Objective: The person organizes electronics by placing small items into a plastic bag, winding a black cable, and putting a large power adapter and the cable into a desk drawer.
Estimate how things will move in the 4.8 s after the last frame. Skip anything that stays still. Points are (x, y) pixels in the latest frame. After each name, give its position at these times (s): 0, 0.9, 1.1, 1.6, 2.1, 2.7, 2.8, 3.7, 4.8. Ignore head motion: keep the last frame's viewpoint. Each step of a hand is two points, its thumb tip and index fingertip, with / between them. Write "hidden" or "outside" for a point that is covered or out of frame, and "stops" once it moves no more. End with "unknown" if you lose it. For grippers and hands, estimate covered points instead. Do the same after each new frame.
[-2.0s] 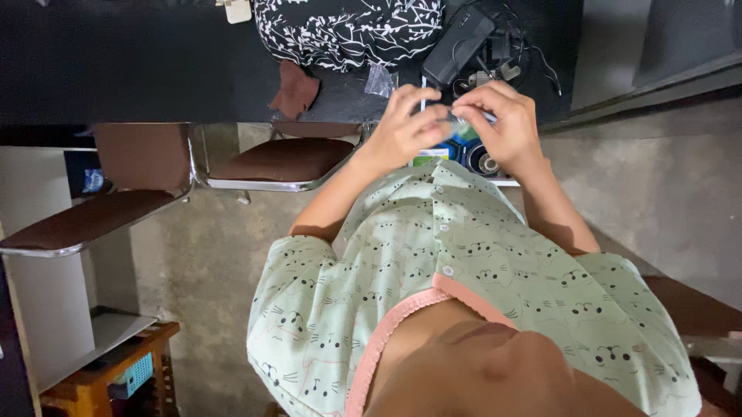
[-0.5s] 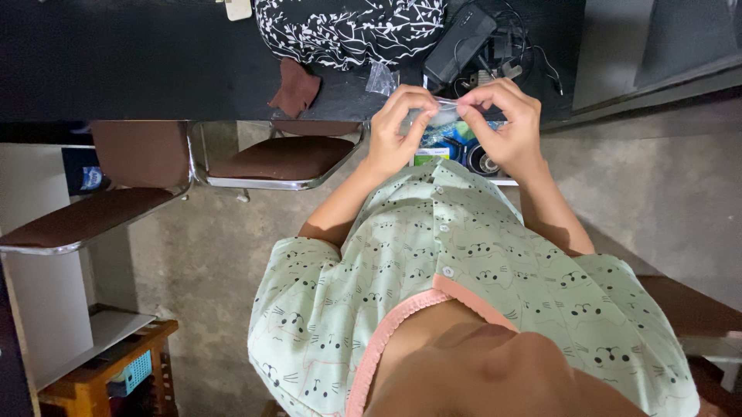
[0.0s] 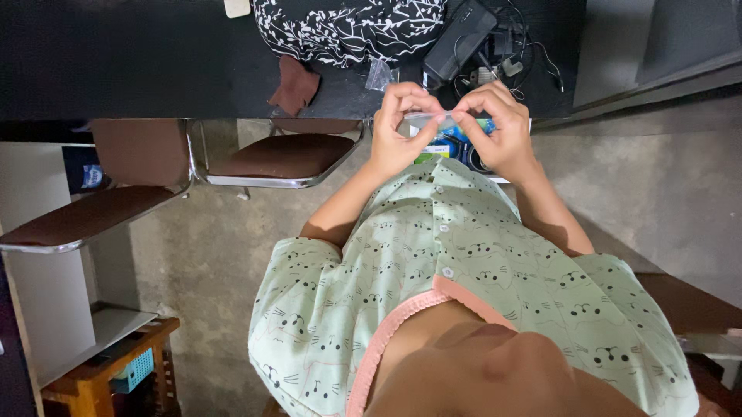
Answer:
clear zip plastic bag: (438, 117) (429, 126) (429, 126) (438, 137) (448, 135) (370, 109) (367, 104) (375, 95) (443, 124)
small crumpled clear plastic bag: (380, 75) (380, 75) (380, 75) (380, 75) (380, 75) (380, 75) (380, 75) (415, 88) hidden
left hand: (440, 118)/(419, 92) (427, 145)/(414, 128) (420, 147)/(408, 130) (440, 165)/(434, 145) (440, 160)/(438, 160) (376, 136)/(374, 139) (370, 132)/(369, 134) (385, 124)/(382, 117) (436, 147)/(442, 145)
right hand: (456, 114)/(461, 111) (441, 148)/(445, 140) (447, 144)/(452, 139) (459, 154)/(460, 153) (453, 155)/(455, 141) (409, 123)/(403, 99) (406, 122)/(397, 101) (425, 106)/(429, 99) (454, 138)/(457, 121)

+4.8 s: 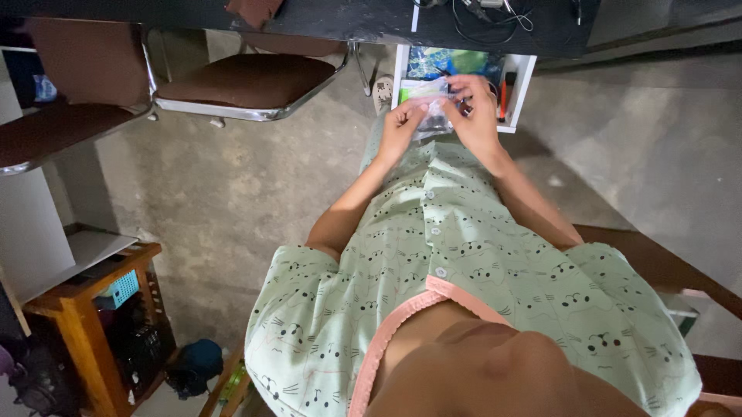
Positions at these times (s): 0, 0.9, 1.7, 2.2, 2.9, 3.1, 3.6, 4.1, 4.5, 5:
clear zip plastic bag: (430, 102) (443, 96) (452, 76) (453, 75) (459, 75) stops
small gray plug piece: (521, 0) (521, 0) (521, 0) (521, 0) (521, 0) (521, 0) outside (492, 88) hidden hidden
left hand: (425, 109)/(431, 106) (430, 106)/(435, 100) (426, 87)/(419, 76) (427, 103)/(420, 88) (441, 89)/(431, 60) (444, 83)/(439, 52) (468, 63)/(473, 28) (444, 93)/(451, 76) (438, 117)/(445, 98) (432, 121)/(434, 104)
right hand: (445, 103)/(451, 84) (452, 114)/(458, 94) (457, 89)/(461, 75) (448, 110)/(444, 93) (478, 79)/(478, 67) (493, 52)/(496, 40) (502, 41)/(511, 24) (478, 125)/(479, 108) (464, 114)/(464, 101) (458, 96)/(464, 84)

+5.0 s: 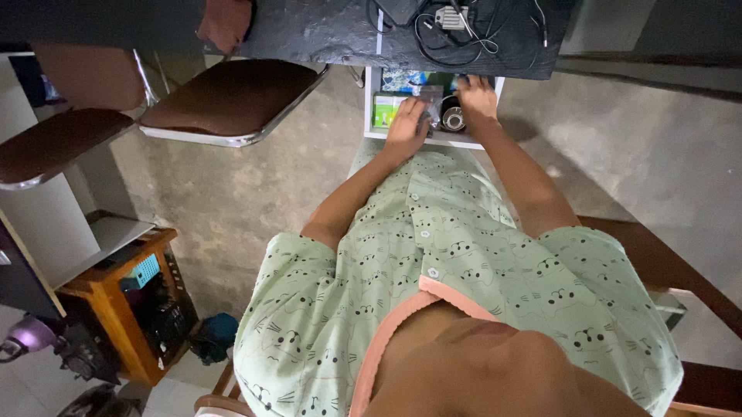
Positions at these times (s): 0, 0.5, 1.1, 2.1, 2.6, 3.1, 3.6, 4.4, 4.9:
black pen-like stick: hidden hidden hidden (477, 41) (496, 50) (488, 86) hidden hidden hidden
gray ribbed metal block: (451, 17) (451, 17) (451, 17) (451, 17) (451, 17) (451, 17) (451, 17) (449, 26) (454, 34)
left hand: (426, 122)/(427, 104) (424, 115)/(425, 99) (433, 80)/(436, 61) (451, 54)/(455, 29) (445, 76)/(448, 60) (442, 116)/(445, 97) (440, 121)/(445, 101) (426, 102)/(435, 64) (429, 102)/(431, 62)
right hand: (454, 91)/(460, 79) (460, 88)/(460, 80) (458, 99)/(462, 96) (481, 48)/(482, 40) (526, 61)/(520, 65) (493, 87)/(497, 89) (477, 115)/(494, 91) (461, 54)/(461, 31) (457, 65)/(469, 36)

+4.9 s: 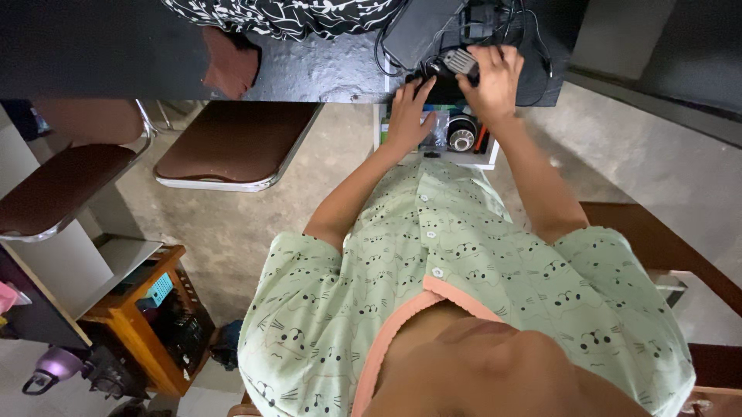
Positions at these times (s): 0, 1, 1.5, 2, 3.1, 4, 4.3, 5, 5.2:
gray ribbed metal block: (459, 61) (433, 124) (422, 99) (395, 94) hidden hidden hidden (424, 202) (424, 202)
black power adapter with cable: (479, 21) hidden hidden hidden (499, 22) (524, 42) (556, 94) (500, 307) (543, 318)
left hand: (433, 115)/(433, 76) (425, 126)/(423, 121) (404, 125)/(391, 105) (393, 129)/(377, 114) (451, 84)/(453, 51) (444, 88)/(449, 50) (459, 92)/(452, 36) (413, 119)/(421, 114) (275, 168)/(293, 165)
right hand: (460, 77)/(470, 49) (438, 131)/(436, 124) (424, 99)/(430, 91) (393, 92)/(403, 76) (497, 37)/outside (513, 57)/(539, 17) (545, 106)/(587, 68) (514, 290)/(518, 278) (572, 296)/(565, 253)

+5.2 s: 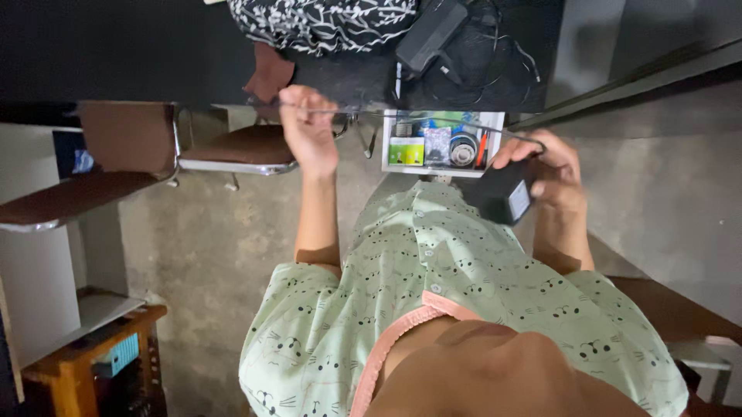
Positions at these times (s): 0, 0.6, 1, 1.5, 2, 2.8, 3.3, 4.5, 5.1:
black power adapter with cable: (502, 195) (437, 208) (426, 246) (461, 341) (504, 342) (465, 229) (413, 215) (321, 224) (298, 214)
left hand: (286, 100)/(301, 99) (253, 348)/(268, 351) (237, 338)/(246, 337) (431, 183)/(450, 189) (428, 138)/(444, 150) (410, 254)/(402, 219) (415, 237)/(398, 206) (321, 257)/(307, 202) (296, 244)/(291, 197)
right hand: (533, 198)/(521, 152) (420, 178)/(394, 165) (405, 234)/(404, 232) (463, 319)/(460, 303) (520, 328)/(520, 315) (469, 193)/(460, 196) (444, 179)/(427, 181) (446, 197)/(443, 162) (435, 185)/(436, 179)

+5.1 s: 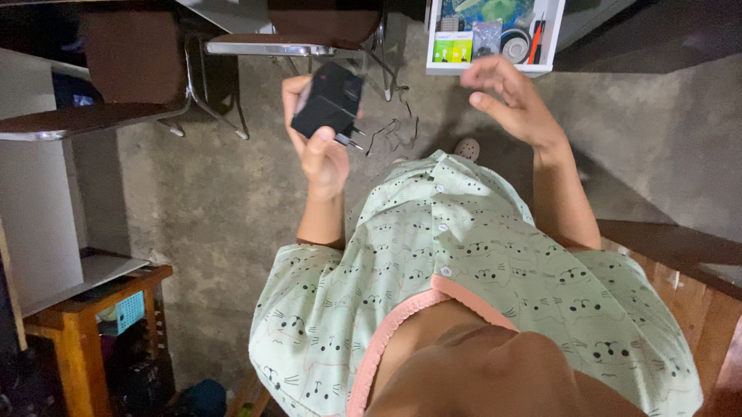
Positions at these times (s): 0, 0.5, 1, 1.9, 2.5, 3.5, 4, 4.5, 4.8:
black power adapter with cable: (328, 102) (296, 94) (373, 108) (422, 133) (420, 127) (387, 112) (421, 128) hidden hidden
left hand: (328, 131)/(318, 87) (293, 115)/(280, 89) (363, 100)/(375, 107) (433, 110)/(436, 125) (387, 87)/(406, 93) (362, 66)/(376, 80) (420, 88)/(431, 107) (432, 115)/(438, 130) (419, 112)/(417, 132)
right hand: (469, 99)/(470, 94) (553, 100)/(543, 96) (548, 112)/(529, 111) (707, 33)/(691, 56) (456, 109)/(440, 108) (592, 145)/(582, 148) (474, 67)/(490, 62) (528, 22)/(541, 12) (533, 50)/(537, 59)

